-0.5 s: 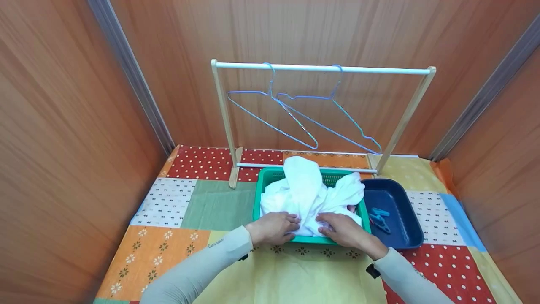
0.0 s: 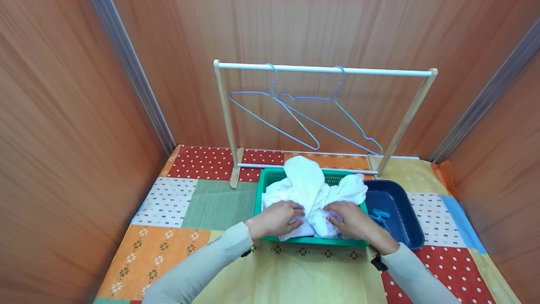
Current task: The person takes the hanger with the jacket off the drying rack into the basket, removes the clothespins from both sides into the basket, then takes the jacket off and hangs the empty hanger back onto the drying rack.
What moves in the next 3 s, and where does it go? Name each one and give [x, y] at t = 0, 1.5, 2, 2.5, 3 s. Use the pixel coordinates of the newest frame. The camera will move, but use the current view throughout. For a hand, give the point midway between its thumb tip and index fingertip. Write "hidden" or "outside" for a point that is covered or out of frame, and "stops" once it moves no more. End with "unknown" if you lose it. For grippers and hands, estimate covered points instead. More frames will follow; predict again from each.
left hand: [301, 220] [297, 169] [305, 183] [305, 216] [299, 223]
right hand: [321, 215] [349, 191] [343, 183] [316, 210] [306, 222]

